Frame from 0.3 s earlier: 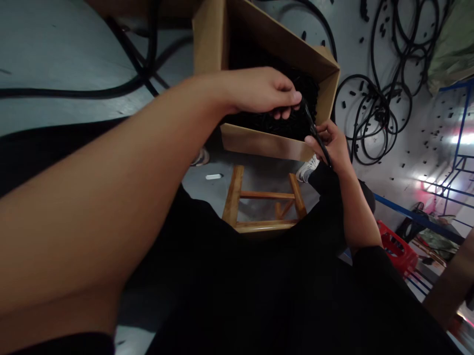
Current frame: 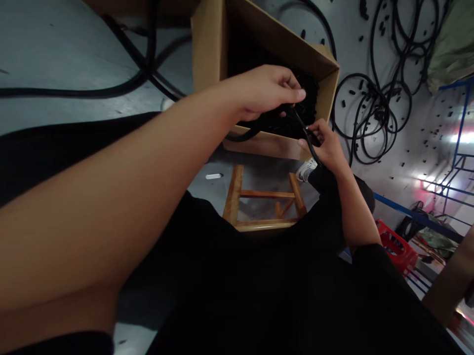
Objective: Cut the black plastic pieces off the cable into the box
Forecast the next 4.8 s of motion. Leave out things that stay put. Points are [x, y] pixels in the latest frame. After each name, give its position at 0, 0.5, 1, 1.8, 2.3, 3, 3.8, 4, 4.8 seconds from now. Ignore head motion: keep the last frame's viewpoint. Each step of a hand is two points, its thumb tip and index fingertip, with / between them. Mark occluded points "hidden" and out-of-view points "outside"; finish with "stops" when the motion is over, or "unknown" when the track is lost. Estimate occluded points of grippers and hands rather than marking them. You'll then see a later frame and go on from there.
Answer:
black scissors: [306, 132] [315, 126] [318, 124] [313, 127] [313, 127] [307, 130] [315, 123] [315, 124] [304, 138]
long black ribbed cable: [285, 106] [301, 100] [305, 104] [298, 106] [297, 101] [293, 100] [305, 103] [294, 90] [289, 99]
left hand: [312, 100]/[300, 97] [303, 107]/[302, 105] [307, 111]/[307, 114] [300, 116]/[301, 108] [298, 108]/[297, 103] [302, 90]/[296, 89] [304, 107]/[301, 108] [301, 102]/[295, 105] [306, 99]/[303, 103]
right hand: [294, 141]/[308, 134] [301, 128]/[316, 130] [303, 128]/[320, 129] [299, 130]/[316, 132] [298, 129]/[315, 132] [291, 134]/[309, 132] [300, 123]/[318, 129] [301, 123]/[317, 129] [295, 142]/[302, 134]

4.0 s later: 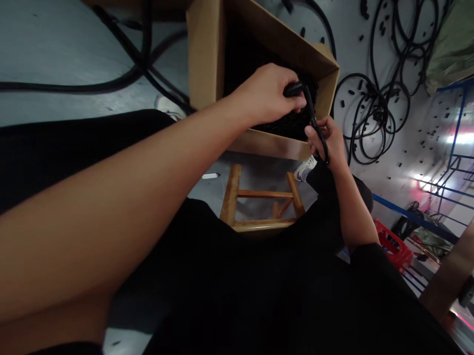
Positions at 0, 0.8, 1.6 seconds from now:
black scissors: [315, 124] [303, 139] [295, 135]
long black ribbed cable: [293, 90] [289, 99] [287, 126]
left hand: [300, 102]/[295, 106] [306, 99]/[302, 103] [302, 126]/[276, 116]
right hand: [301, 123]/[317, 130] [294, 142]/[301, 135] [287, 138]/[299, 127]

